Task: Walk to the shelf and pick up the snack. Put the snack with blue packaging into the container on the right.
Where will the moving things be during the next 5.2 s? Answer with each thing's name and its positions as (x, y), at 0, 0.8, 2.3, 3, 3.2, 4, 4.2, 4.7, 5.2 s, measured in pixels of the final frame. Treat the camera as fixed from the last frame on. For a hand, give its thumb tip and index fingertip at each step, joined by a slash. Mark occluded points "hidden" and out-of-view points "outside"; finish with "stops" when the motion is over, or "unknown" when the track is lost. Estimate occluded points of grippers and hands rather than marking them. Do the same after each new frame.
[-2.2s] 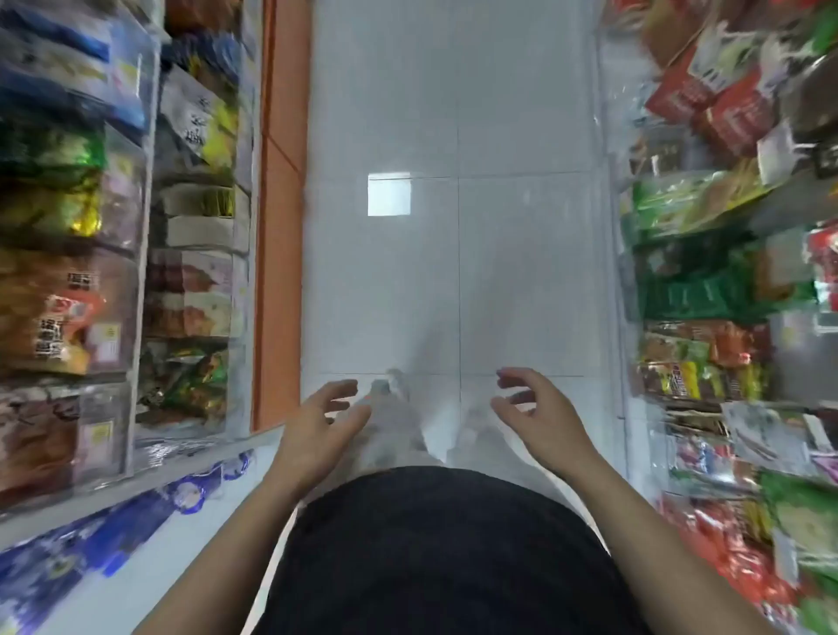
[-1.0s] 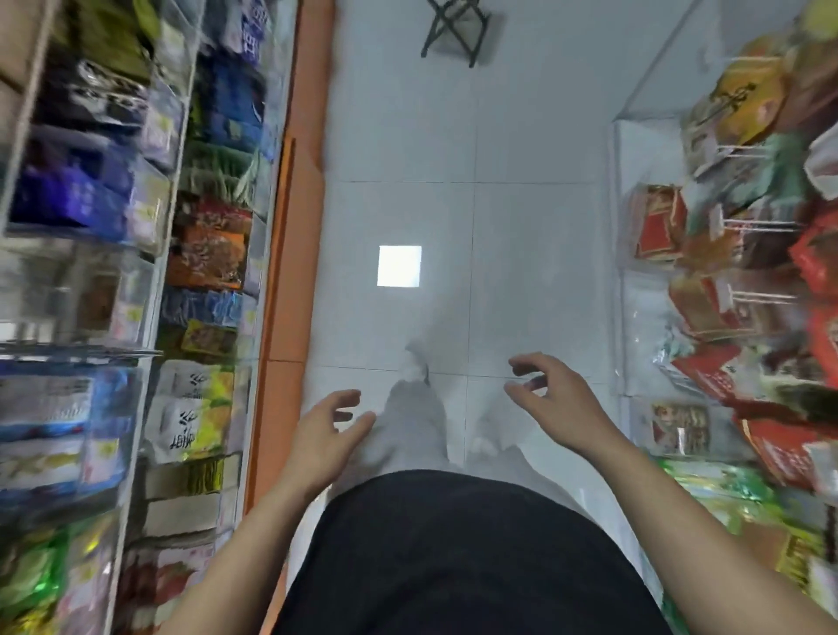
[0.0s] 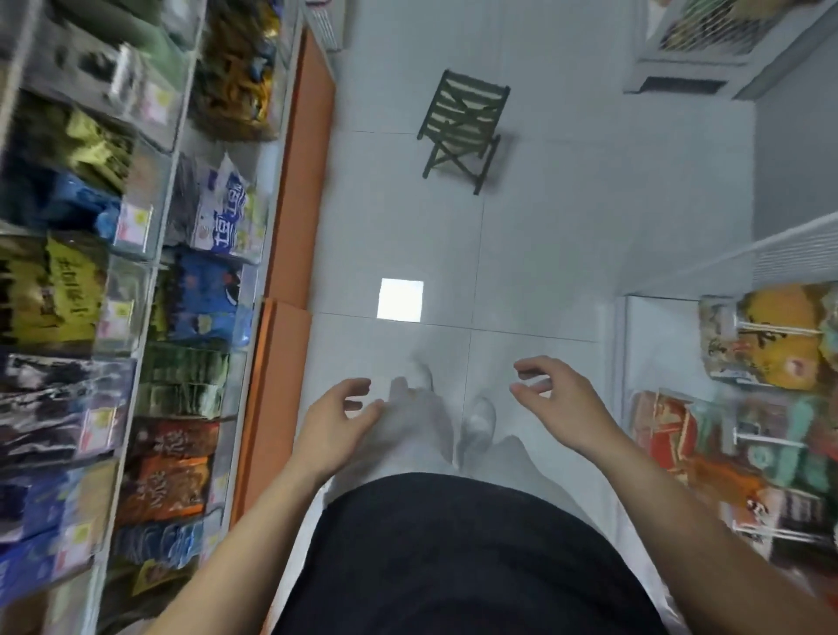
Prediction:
blue-green candy packet: hidden hidden (261, 57) (246, 51) (242, 34) hidden hidden hidden hidden
blue-green candy packet: hidden hidden (256, 112) (256, 112) (256, 112) (254, 102) (251, 100) (235, 106) (244, 69)
left hand: (380, 399)/(372, 380) (417, 32)/(409, 40) (263, 61)/(252, 61) (257, 54)/(238, 52) (252, 36)/(234, 36) (262, 95)/(245, 97) (258, 97)/(247, 98) (235, 103)/(223, 99) (243, 56)/(232, 63)
right hand: (513, 384)/(513, 367) (522, 77)/(520, 74) (257, 39)/(247, 40) (259, 37)/(238, 27) (247, 29)/(227, 22) (242, 30)/(227, 23) (244, 70)/(235, 76) (243, 97)/(236, 100) (242, 63)/(240, 64)

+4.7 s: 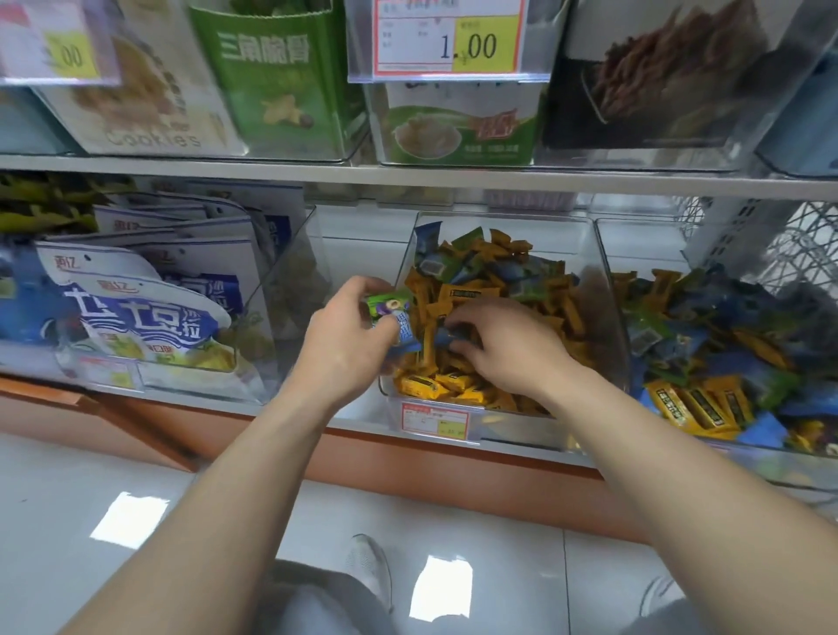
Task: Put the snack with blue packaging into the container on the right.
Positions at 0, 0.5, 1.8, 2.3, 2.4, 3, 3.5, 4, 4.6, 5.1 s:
blue-green candy packet: (392, 316) (466, 328) (363, 291) (375, 289) (377, 289) (655, 321) (670, 356) hidden hidden hidden
blue-green candy packet: (427, 238) (427, 238) (427, 238) (440, 244) (448, 242) (769, 287) (727, 304) hidden hidden hidden
blue-green candy packet: hidden hidden hidden hidden hidden hidden hidden (497, 282) (496, 293) (512, 246)
left hand: (389, 314)/(390, 286) (493, 322)/(482, 299) (378, 292)/(368, 270) (391, 290)/(380, 268) (391, 290)/(381, 268) (682, 328)/(643, 272) (668, 318)/(649, 278) (501, 341)/(493, 298) (501, 339)/(490, 299) (532, 277)/(505, 226)
right hand: (450, 339)/(444, 324) (499, 324)/(496, 319) (430, 268)/(437, 270) (420, 252)/(426, 249) (428, 248)/(432, 250) (720, 280)/(729, 286) (716, 304)/(703, 293) (497, 293)/(493, 270) (494, 295)/(493, 276) (520, 260)/(527, 233)

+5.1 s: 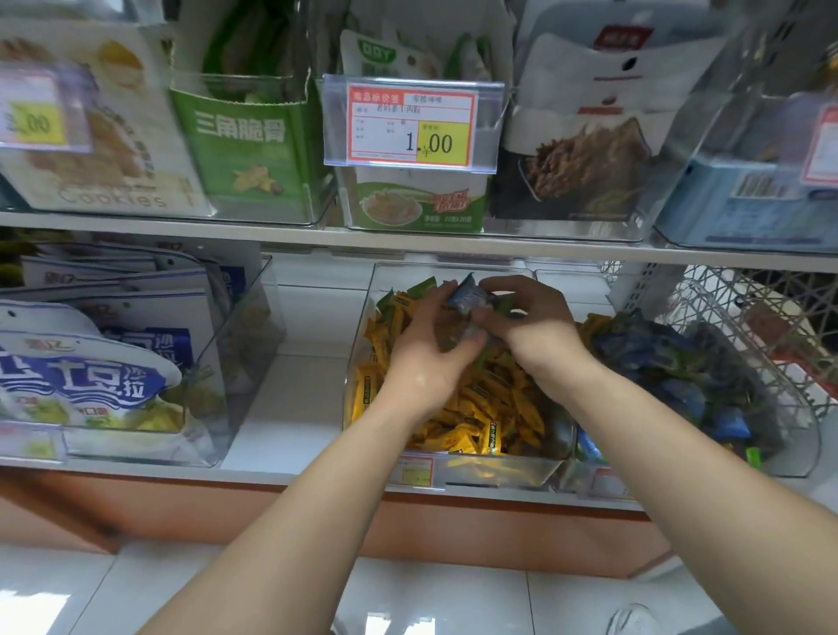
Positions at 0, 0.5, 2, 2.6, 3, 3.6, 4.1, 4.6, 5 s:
blue-green candy packet: (466, 297) (420, 323) (356, 318) (358, 340) (359, 343) (354, 348) (345, 346) (476, 372) (641, 347)
blue-green candy packet: hidden hidden (413, 309) (343, 312) (341, 313) (337, 318) (325, 316) (463, 343) (642, 332)
blue-green candy packet: hidden hidden hidden (413, 290) (404, 292) (392, 296) (397, 309) (562, 341) (714, 340)
left hand: (486, 326)/(459, 280) (434, 319)/(432, 303) (369, 321)/(377, 290) (360, 313)/(355, 303) (359, 316)/(353, 312) (353, 318)/(345, 311) (342, 317)/(336, 308) (485, 345)/(476, 326) (655, 346)/(641, 305)
right hand: (474, 310)/(479, 285) (464, 329)/(457, 303) (431, 321)/(434, 307) (429, 294)/(424, 282) (412, 301)/(424, 278) (394, 288)/(381, 288) (398, 315)/(393, 303) (568, 332)/(564, 323) (699, 341)/(706, 332)

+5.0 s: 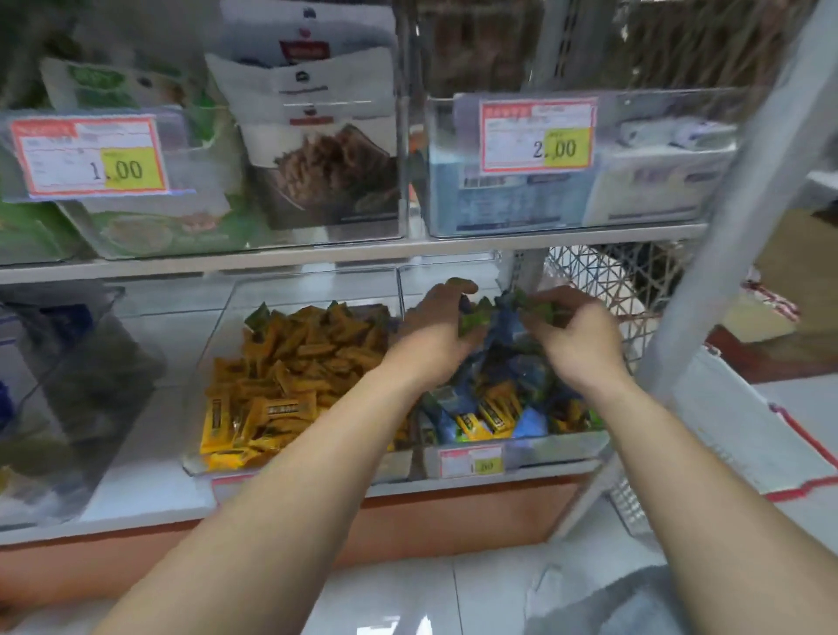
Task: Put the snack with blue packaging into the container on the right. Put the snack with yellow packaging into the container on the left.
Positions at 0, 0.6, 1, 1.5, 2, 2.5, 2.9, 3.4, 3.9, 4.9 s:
blue-green candy packet: (258, 318) (258, 318) (258, 318) (256, 326) (265, 331) (274, 336) (281, 341) (320, 320) (389, 327) hidden
blue-green candy packet: hidden hidden hidden hidden hidden (326, 379) (361, 352) (366, 346) (409, 347) hidden
left hand: (486, 327)/(474, 290) (285, 355)/(280, 323) (216, 388)/(214, 364) (218, 376)/(215, 360) (260, 318)/(255, 299) (300, 325)/(288, 334) (304, 356)/(301, 337) (323, 322)/(317, 306) (388, 341)/(393, 325) (351, 334)/(336, 340)
right hand: (526, 317)/(524, 309) (411, 340)/(410, 323) (257, 313)/(252, 300) (269, 316)/(269, 319) (315, 369)/(317, 371) (325, 384)/(318, 374) (370, 340)/(362, 340) (377, 327)/(369, 321) (413, 317)/(414, 312) (394, 340)/(401, 300)

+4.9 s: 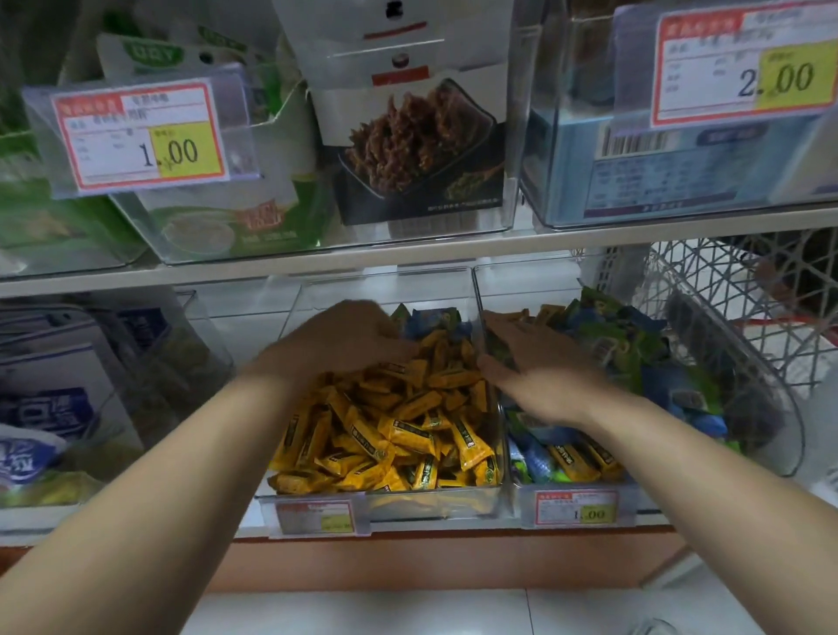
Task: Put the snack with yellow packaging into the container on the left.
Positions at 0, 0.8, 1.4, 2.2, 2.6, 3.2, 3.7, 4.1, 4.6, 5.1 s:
blue-green candy packets: (431, 322) (448, 310) (440, 329) (551, 301) hidden hidden hidden hidden hidden hidden
blue-green candy packet: hidden hidden hidden (394, 321) (409, 320) (413, 305) (447, 362) (551, 332) hidden hidden
left hand: (425, 344)/(405, 349) (462, 323)/(455, 305) (437, 358)/(448, 331) (464, 355)/(478, 332) (424, 329)/(399, 304) (433, 315)/(415, 300) (425, 329)/(432, 337) (292, 362)/(284, 337) (295, 378)/(279, 352) (379, 377)/(392, 358)
right hand: (475, 353)/(480, 305) (476, 355)/(482, 307) (447, 354)/(446, 307) (531, 329)/(541, 300) (520, 337)/(522, 311) (498, 332)/(492, 301) (439, 354)/(437, 319) (557, 344)/(555, 320) (312, 352)/(314, 345) (378, 383)/(386, 371)

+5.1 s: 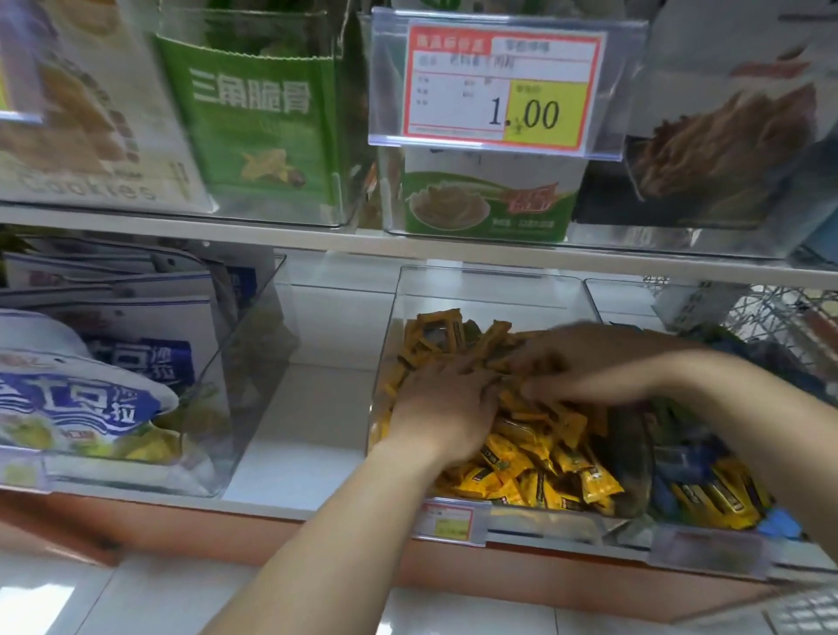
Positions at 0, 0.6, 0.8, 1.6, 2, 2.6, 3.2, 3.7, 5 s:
blue-green candy packet: hidden (439, 338) (439, 338) (387, 335) (382, 342) (386, 344) (392, 331) (484, 356) hidden
blue-green candy packet: hidden hidden hidden hidden (429, 337) (420, 337) (469, 325) (631, 393) hidden
left hand: (495, 380)/(500, 361) (495, 396)/(495, 378) (495, 403)/(494, 382) (399, 331)/(399, 320) (392, 335)/(387, 332) (392, 339)/(389, 332) (403, 330)/(398, 311) (522, 341)/(517, 339) (576, 397)/(573, 371)
right hand: (509, 389)/(502, 375) (475, 344)/(467, 332) (475, 342)/(478, 339) (445, 315)/(433, 310) (483, 329)/(484, 324) (420, 338)/(431, 333) (486, 316)/(481, 294) (576, 360)/(567, 330) (600, 383)/(593, 327)

